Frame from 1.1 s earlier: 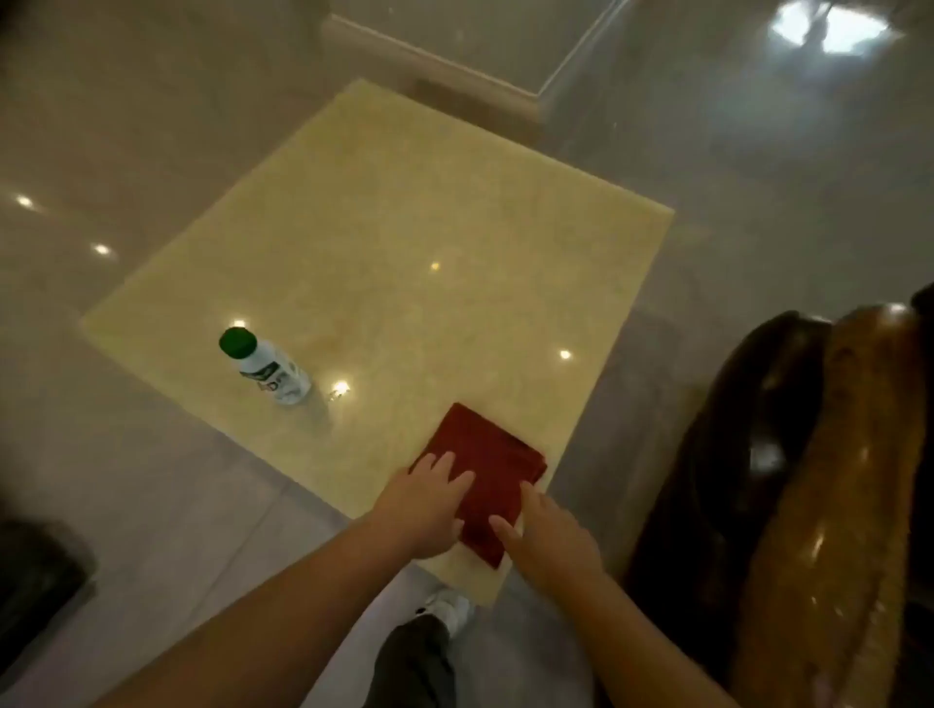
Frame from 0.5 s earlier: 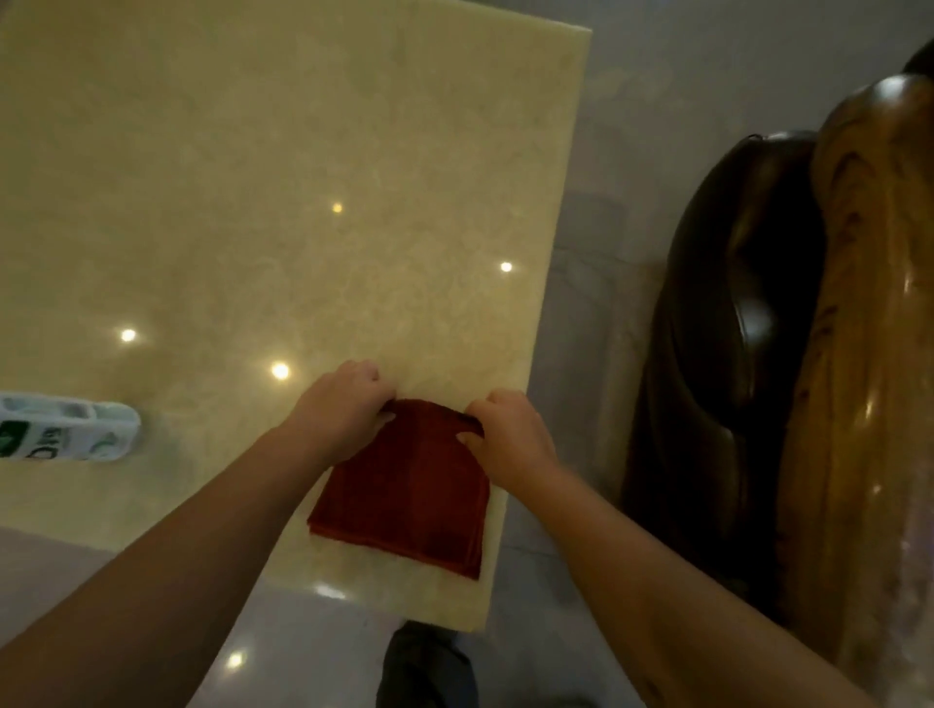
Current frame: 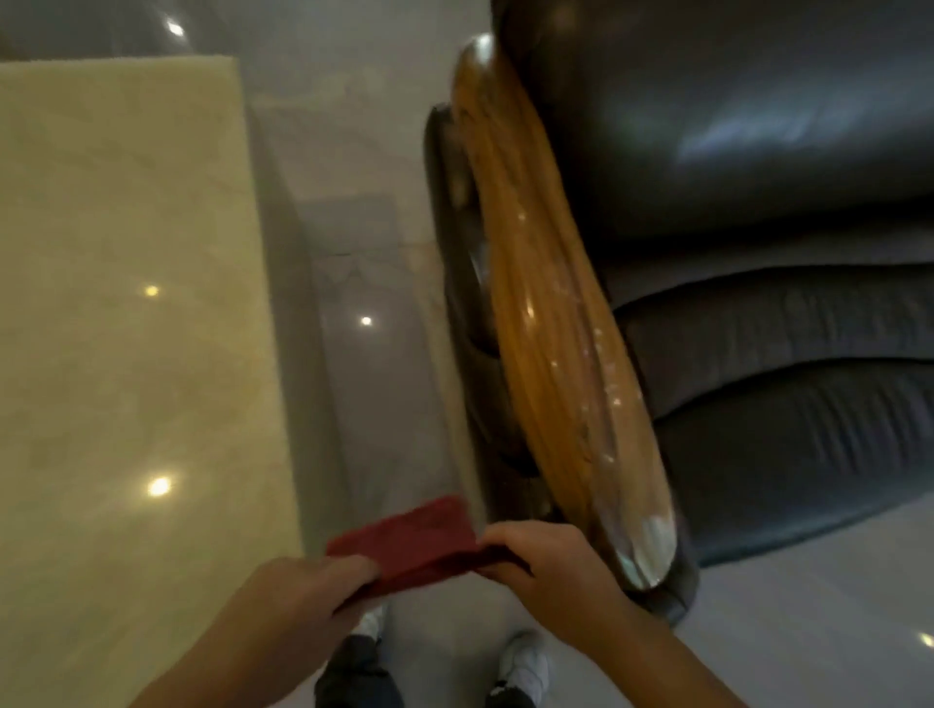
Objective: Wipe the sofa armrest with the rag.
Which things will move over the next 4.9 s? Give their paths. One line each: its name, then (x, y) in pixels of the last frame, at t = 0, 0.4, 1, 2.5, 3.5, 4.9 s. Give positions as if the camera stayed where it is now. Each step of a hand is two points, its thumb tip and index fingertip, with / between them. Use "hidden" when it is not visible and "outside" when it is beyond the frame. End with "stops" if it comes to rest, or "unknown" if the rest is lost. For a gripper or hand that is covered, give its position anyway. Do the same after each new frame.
dark red rag: (416, 547) (688, 572) (630, 483) (608, 414) (623, 434) (639, 528)
left hand: (378, 612)/(378, 593) (644, 554)/(639, 553) (552, 422)/(550, 412) (580, 223)/(583, 223) (581, 220)/(584, 221) (571, 223)/(572, 182)
right hand: (480, 562)/(470, 550) (716, 521)/(718, 501) (577, 455)/(637, 427) (543, 368)/(616, 338) (575, 397)/(666, 373) (584, 497)/(653, 468)

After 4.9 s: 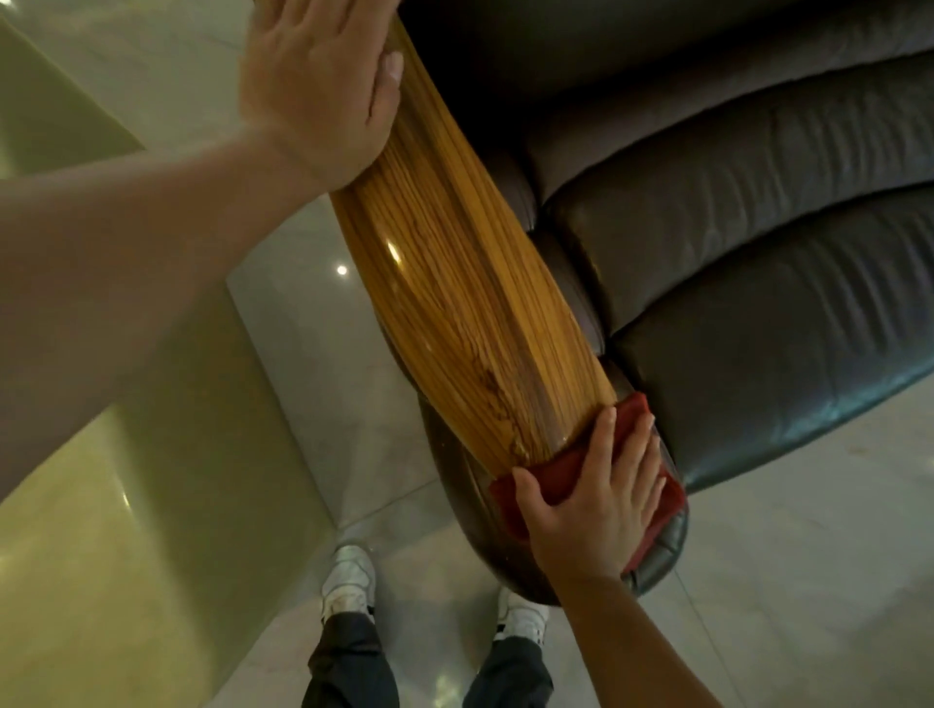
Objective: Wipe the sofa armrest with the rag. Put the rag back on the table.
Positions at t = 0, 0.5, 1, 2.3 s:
dark red rag: (591, 489) (589, 498) (621, 512) (4, 664)
left hand: (397, 52)/outside (550, 508)/(520, 475) (573, 518)/(566, 510) outside
right hand: (516, 461)/(607, 403) (601, 448)/(616, 367) (657, 464)/(664, 448) (28, 549)/(40, 526)

